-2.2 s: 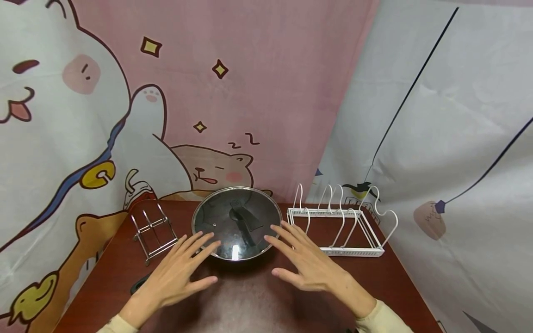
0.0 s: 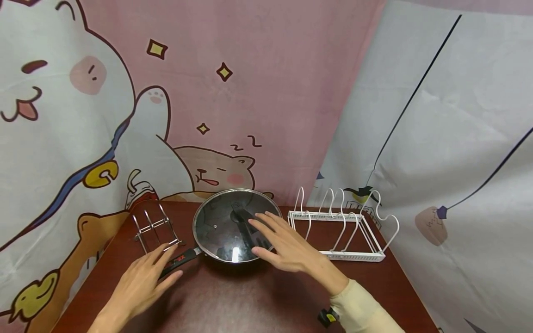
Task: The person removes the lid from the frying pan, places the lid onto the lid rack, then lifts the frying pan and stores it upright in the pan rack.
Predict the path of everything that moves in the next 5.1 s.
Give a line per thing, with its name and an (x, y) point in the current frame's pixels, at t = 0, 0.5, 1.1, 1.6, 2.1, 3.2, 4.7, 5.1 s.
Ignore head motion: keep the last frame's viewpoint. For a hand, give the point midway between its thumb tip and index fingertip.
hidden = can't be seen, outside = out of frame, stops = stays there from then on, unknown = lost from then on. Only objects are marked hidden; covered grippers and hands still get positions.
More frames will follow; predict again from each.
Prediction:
right hand: (257, 235) (251, 230) (246, 221) (244, 218) (244, 214) (244, 212) (241, 218) (243, 218)

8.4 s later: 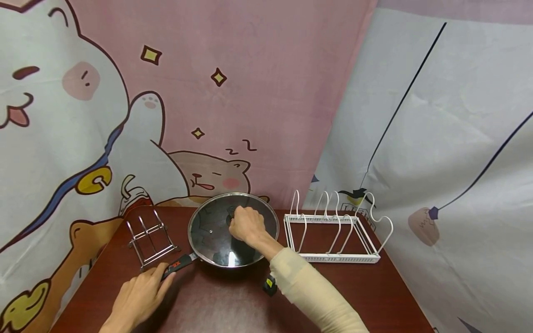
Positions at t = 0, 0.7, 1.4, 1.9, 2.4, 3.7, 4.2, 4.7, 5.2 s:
glass pan lid with black handle: (233, 229) (233, 229) (233, 228) (233, 228) (236, 228) (242, 228) (243, 226) stops
right hand: (240, 222) (241, 223) (241, 222) (243, 223) (247, 223) (255, 224) (258, 223) (260, 221) (261, 218)

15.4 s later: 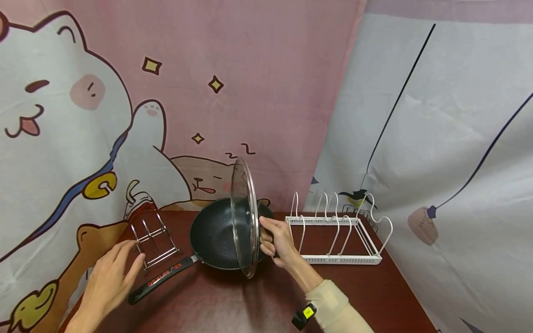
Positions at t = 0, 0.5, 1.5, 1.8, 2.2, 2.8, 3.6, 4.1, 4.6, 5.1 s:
glass pan lid with black handle: (246, 217) (245, 218) (243, 217) (243, 217) (244, 217) (243, 218) (241, 217) (237, 216) (234, 215) (228, 214)
right hand: (270, 226) (270, 227) (267, 226) (268, 226) (268, 227) (267, 227) (265, 226) (262, 225) (257, 224) (252, 223)

